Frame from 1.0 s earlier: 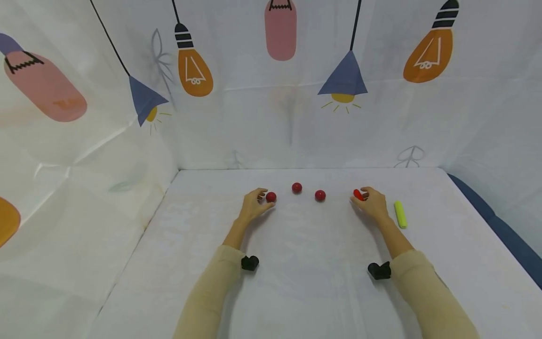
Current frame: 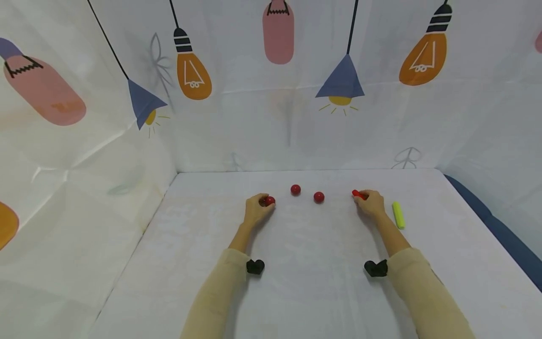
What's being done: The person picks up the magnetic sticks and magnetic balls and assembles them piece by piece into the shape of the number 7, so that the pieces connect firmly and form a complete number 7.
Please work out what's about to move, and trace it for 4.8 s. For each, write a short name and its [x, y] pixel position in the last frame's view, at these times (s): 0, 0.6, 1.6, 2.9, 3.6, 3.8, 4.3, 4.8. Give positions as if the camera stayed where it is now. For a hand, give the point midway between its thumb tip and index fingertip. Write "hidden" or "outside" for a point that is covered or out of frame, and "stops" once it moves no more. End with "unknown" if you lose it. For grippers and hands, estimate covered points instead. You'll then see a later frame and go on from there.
red magnetic ball: [270, 201] [271, 205] [275, 211] [282, 214] stops
red magnetic stick: [359, 195] [355, 199] [335, 204] [308, 211] [303, 215] [302, 215] [300, 216] [297, 217]
left hand: [272, 201] [273, 207] [277, 212] [284, 216] stops
right hand: [362, 197] [356, 201] [336, 207] [308, 214] [303, 218] [302, 218] [299, 218] [297, 219]

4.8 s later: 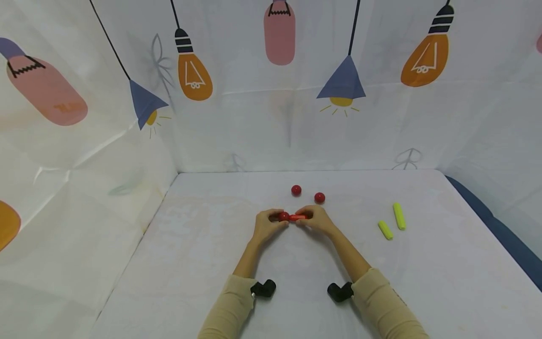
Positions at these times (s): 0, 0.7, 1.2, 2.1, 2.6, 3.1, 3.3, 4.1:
red magnetic ball: [319, 198] [319, 198] [319, 198] [319, 198] [319, 198] [320, 201] [319, 205] [315, 210]
right hand: [298, 220] [307, 215] [332, 200] [322, 197] [319, 197] [320, 202] [319, 206] [316, 212]

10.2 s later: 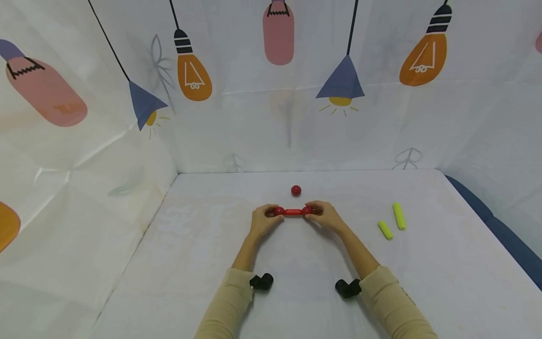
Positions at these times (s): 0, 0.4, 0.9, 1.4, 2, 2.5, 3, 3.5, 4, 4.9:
right hand: [307, 212] [309, 213] [322, 213] [348, 218] [380, 224] [405, 222] [410, 219] [408, 218] [406, 219] [406, 214]

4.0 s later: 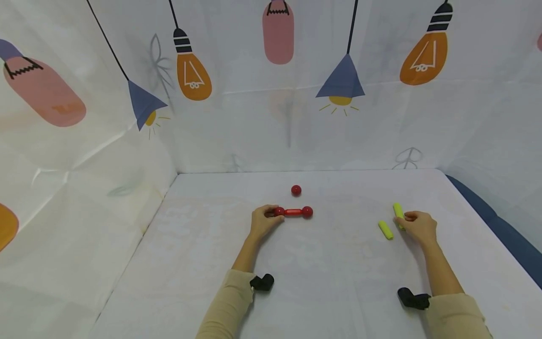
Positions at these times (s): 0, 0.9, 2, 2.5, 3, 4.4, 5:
long yellow-green magnetic stick: [400, 217] [401, 211] [370, 215] [356, 217] [342, 219] [315, 227] [308, 228]
right hand: [407, 219] [407, 213] [374, 218] [361, 220] [346, 221] [317, 229] [310, 229]

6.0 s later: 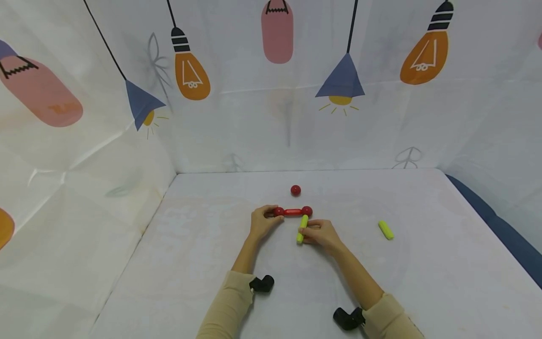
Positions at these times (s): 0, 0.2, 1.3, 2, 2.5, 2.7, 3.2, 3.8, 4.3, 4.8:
left hand: [282, 213] [282, 213] [279, 217] [293, 226] [298, 228] [299, 229] stops
right hand: [305, 229] [304, 230] [305, 230] [305, 230] [304, 230] [305, 229] [306, 229] [307, 231] [331, 225] [375, 218]

